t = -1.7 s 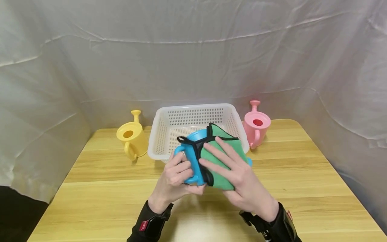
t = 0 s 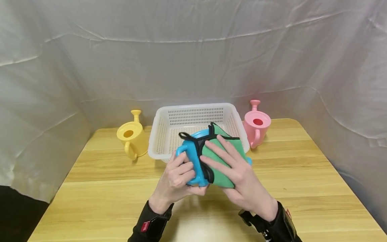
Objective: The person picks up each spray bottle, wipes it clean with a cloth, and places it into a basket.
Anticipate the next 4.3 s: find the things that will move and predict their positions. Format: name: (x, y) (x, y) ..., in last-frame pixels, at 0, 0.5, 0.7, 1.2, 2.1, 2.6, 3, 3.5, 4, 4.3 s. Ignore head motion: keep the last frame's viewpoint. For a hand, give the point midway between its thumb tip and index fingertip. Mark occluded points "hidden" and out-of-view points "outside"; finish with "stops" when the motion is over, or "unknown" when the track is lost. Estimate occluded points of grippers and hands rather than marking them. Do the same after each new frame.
blue watering can: (196, 159) (197, 160) (192, 142) (191, 154) (188, 154) (191, 159) (190, 156) (203, 169) (193, 161) hidden
left hand: (199, 180) (198, 180) (201, 184) (210, 181) (207, 182) (193, 180) (200, 182) (202, 188) (196, 182) unknown

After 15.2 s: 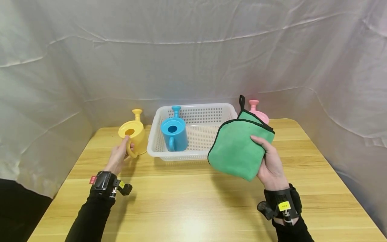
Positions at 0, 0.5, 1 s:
left hand: (132, 140) (121, 141) unknown

